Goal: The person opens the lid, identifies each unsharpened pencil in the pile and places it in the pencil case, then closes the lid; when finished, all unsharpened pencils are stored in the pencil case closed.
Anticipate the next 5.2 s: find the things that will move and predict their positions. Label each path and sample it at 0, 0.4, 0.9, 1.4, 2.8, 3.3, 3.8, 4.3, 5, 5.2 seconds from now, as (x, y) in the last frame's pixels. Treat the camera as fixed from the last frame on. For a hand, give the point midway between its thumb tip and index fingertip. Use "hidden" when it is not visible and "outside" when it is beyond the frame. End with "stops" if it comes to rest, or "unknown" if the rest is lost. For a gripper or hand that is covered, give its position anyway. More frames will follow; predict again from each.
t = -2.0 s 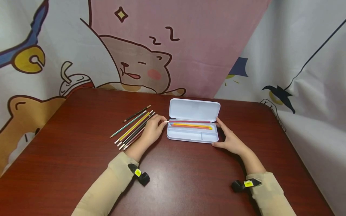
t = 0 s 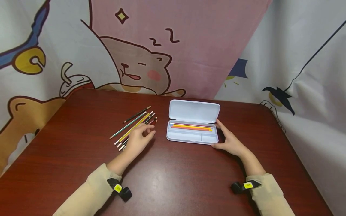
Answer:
yellow unsharpened pencil: (132, 128) (132, 128) (132, 128) (132, 129) (132, 122) (145, 123) (169, 125) (182, 126) (192, 126) (193, 127)
left hand: (158, 130) (140, 134) (122, 139) (120, 143) (114, 134) (126, 134) (149, 130) (163, 126) (175, 124) (177, 125)

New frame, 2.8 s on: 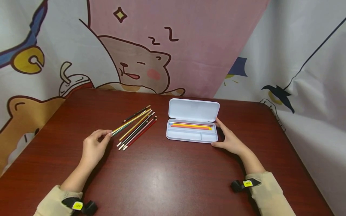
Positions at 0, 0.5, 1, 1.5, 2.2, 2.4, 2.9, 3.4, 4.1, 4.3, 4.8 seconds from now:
yellow unsharpened pencil: (131, 121) (144, 122) (168, 124) (181, 125) (191, 125) stops
left hand: (113, 134) (126, 133) (148, 129) (163, 125) (175, 123) (177, 124) (176, 126) (175, 125) (155, 132) (147, 133) (126, 135)

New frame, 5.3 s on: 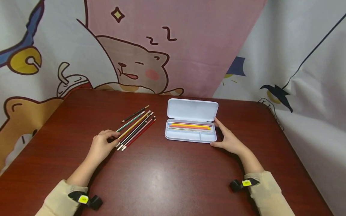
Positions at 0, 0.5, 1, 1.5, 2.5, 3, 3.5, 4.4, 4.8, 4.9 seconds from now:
golden-tan unsharpened pencil: (133, 128) (132, 128) (133, 122) (145, 123) (182, 124) (190, 125) (190, 127) stops
left hand: (123, 138) (123, 138) (118, 134) (128, 131) (164, 124) (173, 123) (176, 124) (172, 126) (161, 129) (158, 130)

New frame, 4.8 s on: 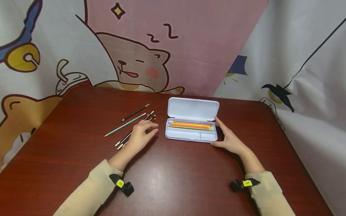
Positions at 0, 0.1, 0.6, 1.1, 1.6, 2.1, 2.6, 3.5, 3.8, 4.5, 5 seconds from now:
black striped unsharpened pencil: (148, 116) (148, 116) (148, 116) (148, 116) (134, 129) (134, 128) (136, 129) (154, 123) (168, 123) (188, 123) (193, 125)
left hand: (161, 128) (158, 129) (139, 134) (127, 138) (126, 139) (126, 140) (124, 138) (138, 132) (151, 130) (170, 123) (175, 124)

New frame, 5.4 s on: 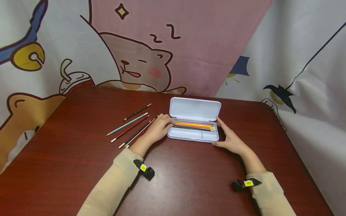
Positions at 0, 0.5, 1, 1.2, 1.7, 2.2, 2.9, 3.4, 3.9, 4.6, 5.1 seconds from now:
white hinged pencil case: (194, 121) (194, 121) (194, 121) (194, 121) (194, 121) (194, 121) (194, 121) (194, 122) (195, 125) (193, 128) (194, 130)
left hand: (177, 125) (177, 126) (167, 132) (162, 135) (153, 137) (157, 124) (169, 97) (176, 99) (184, 111) (183, 133) (184, 143)

